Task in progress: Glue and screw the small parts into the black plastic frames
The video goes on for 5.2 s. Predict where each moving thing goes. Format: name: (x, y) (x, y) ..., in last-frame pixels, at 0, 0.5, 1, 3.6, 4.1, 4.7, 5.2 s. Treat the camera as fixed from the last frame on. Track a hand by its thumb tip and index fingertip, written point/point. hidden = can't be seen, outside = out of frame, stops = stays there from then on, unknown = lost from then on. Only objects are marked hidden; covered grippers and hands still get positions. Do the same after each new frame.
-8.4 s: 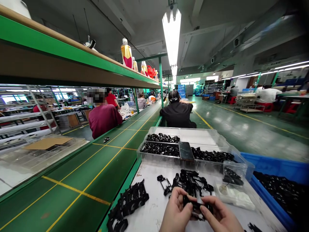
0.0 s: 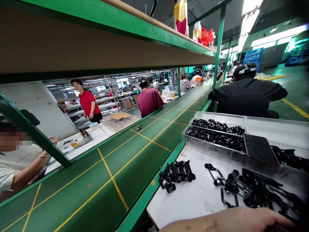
black plastic frame assembly: hidden hidden (255, 208) (277, 226) stops

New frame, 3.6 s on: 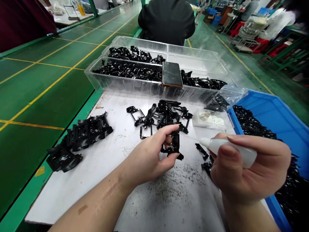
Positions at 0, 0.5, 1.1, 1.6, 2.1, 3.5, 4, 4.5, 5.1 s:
black plastic frame assembly: (172, 142) (173, 142) (173, 142) (173, 142) (173, 142) (166, 134) (167, 134) (166, 134) (152, 121)
white glue bottle: hidden hidden (231, 153) (230, 152) (232, 153) hidden hidden (231, 157) (172, 167)
left hand: (174, 155)/(178, 127) (175, 155)/(179, 127) (174, 154)/(178, 127) (174, 155)/(179, 127) (174, 154)/(179, 126) (168, 147)/(169, 117) (168, 147)/(169, 117) (168, 146)/(169, 117) (158, 128)/(151, 107)

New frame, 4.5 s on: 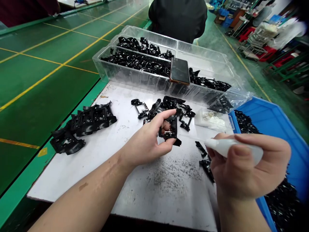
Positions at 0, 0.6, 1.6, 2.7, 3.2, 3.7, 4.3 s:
black plastic frame assembly: (170, 128) (157, 115) (170, 127) (168, 124) (168, 124) (168, 125) (175, 130)
white glue bottle: (236, 151) (171, 157) (165, 161) stops
thin metal applicator rod: hidden hidden (219, 122) (187, 134) (187, 134) (229, 115) hidden
left hand: (171, 140)/(175, 112) (162, 122)/(157, 101) (171, 137)/(175, 113) (171, 133)/(173, 109) (172, 135)/(173, 109) (172, 135)/(173, 111) (173, 140)/(183, 118)
right hand: (232, 141)/(236, 137) (169, 159)/(163, 154) (233, 127)/(233, 125) (205, 139)/(207, 137) (206, 140)/(209, 137) (247, 114)/(242, 113) (189, 127)/(184, 124)

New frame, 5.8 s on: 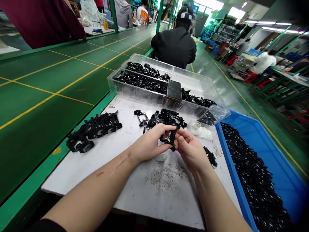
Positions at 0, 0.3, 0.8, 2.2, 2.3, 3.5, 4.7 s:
black plastic frame assembly: (169, 138) (166, 122) hidden (81, 142) stops
black plastic frame with crossbars: hidden hidden hidden hidden hidden (183, 134) (172, 146)
left hand: (170, 145)/(177, 129) (172, 136)/(172, 112) unknown
right hand: (178, 135)/(174, 131) (186, 131)/(178, 130) (182, 136)/(175, 139) (167, 143)/(163, 144) (168, 142)/(163, 142) (189, 140)/(183, 133) (179, 136)/(177, 143)

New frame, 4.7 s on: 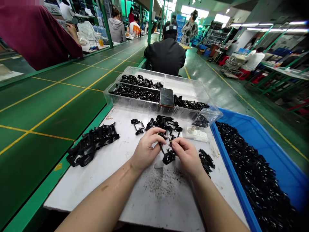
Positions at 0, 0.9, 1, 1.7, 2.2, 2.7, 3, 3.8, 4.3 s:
black plastic frame with crossbars: (167, 151) (167, 138) (169, 137) (165, 138) (166, 141) stops
left hand: (162, 141)/(167, 143) (161, 136)/(163, 133) (159, 134)/(161, 131) (159, 133)/(160, 132) (161, 137)/(162, 129) (164, 141)/(165, 132) (164, 142)/(164, 135) stops
right hand: (172, 141)/(172, 148) (178, 138)/(176, 136) (181, 140)/(179, 134) (174, 144)/(174, 142) (175, 143)/(175, 139) (172, 145)/(170, 143) (171, 145)/(169, 143) (172, 143)/(176, 139) (170, 145)/(174, 141)

